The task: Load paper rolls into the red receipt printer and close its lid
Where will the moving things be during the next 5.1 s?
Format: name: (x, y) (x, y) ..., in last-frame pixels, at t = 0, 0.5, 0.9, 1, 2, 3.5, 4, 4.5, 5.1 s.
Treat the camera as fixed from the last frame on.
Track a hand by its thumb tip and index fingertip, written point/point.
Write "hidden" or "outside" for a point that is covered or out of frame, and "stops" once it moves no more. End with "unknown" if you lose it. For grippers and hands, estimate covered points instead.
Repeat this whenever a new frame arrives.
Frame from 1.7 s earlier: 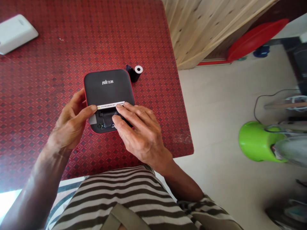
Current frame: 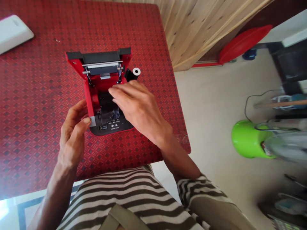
black paper roll with wide core: (106, 100) (105, 95) (154, 78) (147, 88) (135, 97) stops
black paper roll with narrow core: (135, 73) (135, 73) (135, 73) (135, 73) (139, 70) (106, 101) (106, 102) hidden hidden
left hand: (90, 118)/(89, 100) (101, 126)/(85, 95) (101, 126)/(85, 95) (101, 126)/(85, 95) (101, 125)/(85, 94) (101, 127)/(86, 97) (27, 28)/(41, 19) unknown
right hand: (115, 99)/(108, 97) (102, 94)/(100, 98) (143, 90)/(148, 74) (141, 93)/(144, 85) (135, 78)/(136, 69) (114, 98)/(102, 101) (112, 119)/(108, 119) (120, 124)/(111, 120) (121, 123)/(115, 123)

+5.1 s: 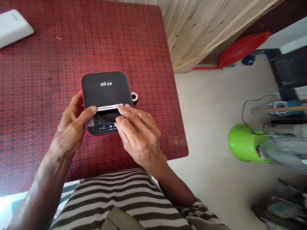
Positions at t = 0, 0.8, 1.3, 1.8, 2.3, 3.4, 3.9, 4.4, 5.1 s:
red and black receipt printer with hinged lid: (107, 103) (108, 103) (108, 103) (105, 97) (103, 96) (105, 97) (105, 97) (104, 97) (102, 96)
black paper roll with wide core: (134, 98) (134, 98) (134, 98) (134, 98) (134, 98) (134, 98) (134, 97) (146, 98) (99, 99)
black paper roll with narrow core: hidden hidden hidden (107, 102) hidden (135, 82) stops
left hand: (98, 105)/(96, 92) (92, 118)/(90, 101) (94, 119)/(90, 101) (89, 121)/(88, 101) stops
right hand: (120, 124)/(114, 123) (132, 129)/(134, 119) (138, 127)/(143, 113) (117, 103)/(112, 101) unknown

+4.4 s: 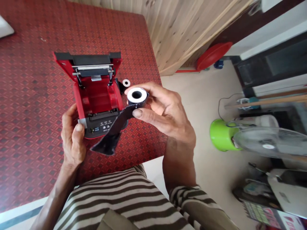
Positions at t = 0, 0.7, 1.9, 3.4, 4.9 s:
red and black receipt printer with hinged lid: (96, 99) (94, 98) (97, 99) (99, 105) (97, 99)
black paper roll with wide core: (137, 98) (91, 101) (97, 102) hidden (95, 101)
left hand: (81, 124)/(79, 105) (80, 125)/(78, 106) (48, 39)/(61, 53) (80, 117)/(81, 102) (80, 128)/(79, 104)
right hand: (130, 114)/(126, 94) (100, 101)/(96, 103) (109, 121)/(103, 121) (119, 131)/(116, 122) (96, 96)/(93, 98)

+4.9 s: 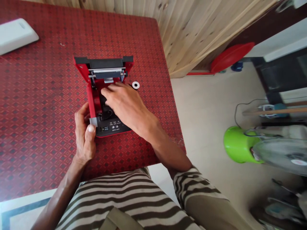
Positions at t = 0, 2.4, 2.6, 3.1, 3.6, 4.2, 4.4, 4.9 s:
black paper roll with wide core: (106, 101) (138, 111) stops
black paper roll with narrow core: (135, 86) (117, 105) (110, 103) (107, 101) (108, 104) (110, 102) (110, 113) hidden
right hand: (107, 97)/(104, 99) (122, 112)/(115, 105) (116, 105)/(110, 103) (109, 97)/(107, 103) (107, 96)/(105, 105) (116, 120)/(111, 120) (114, 122)/(111, 121) (117, 122)/(112, 120)

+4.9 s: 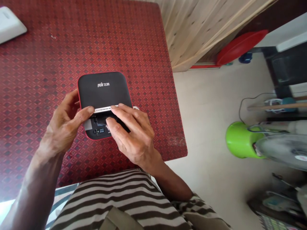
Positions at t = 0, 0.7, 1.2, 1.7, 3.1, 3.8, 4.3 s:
black paper roll with narrow core: hidden hidden hidden (106, 103) (143, 75) (132, 87) (132, 87)
left hand: (92, 108)/(89, 90) (87, 124)/(85, 102) (89, 122)/(87, 104) (89, 122)/(86, 103) (86, 126)/(83, 104) stops
right hand: (112, 125)/(106, 123) (132, 129)/(132, 118) (132, 131)/(137, 117) (135, 128)/(142, 111) (138, 76)/(141, 73) (138, 99)/(141, 88) (135, 115)/(134, 107)

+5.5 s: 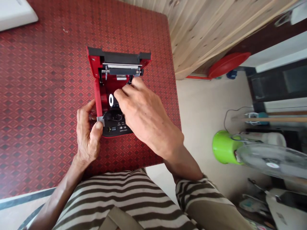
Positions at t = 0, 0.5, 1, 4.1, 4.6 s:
black paper roll with wide core: (115, 100) (112, 101) (119, 101) (121, 102) (116, 100)
left hand: (99, 122)/(96, 101) (99, 123)/(96, 101) (38, 55)/(75, 66) (105, 120)/(104, 100) (93, 106)/(97, 92)
right hand: (119, 98)/(113, 103) (115, 97)/(107, 101) (123, 118)/(117, 120) unknown

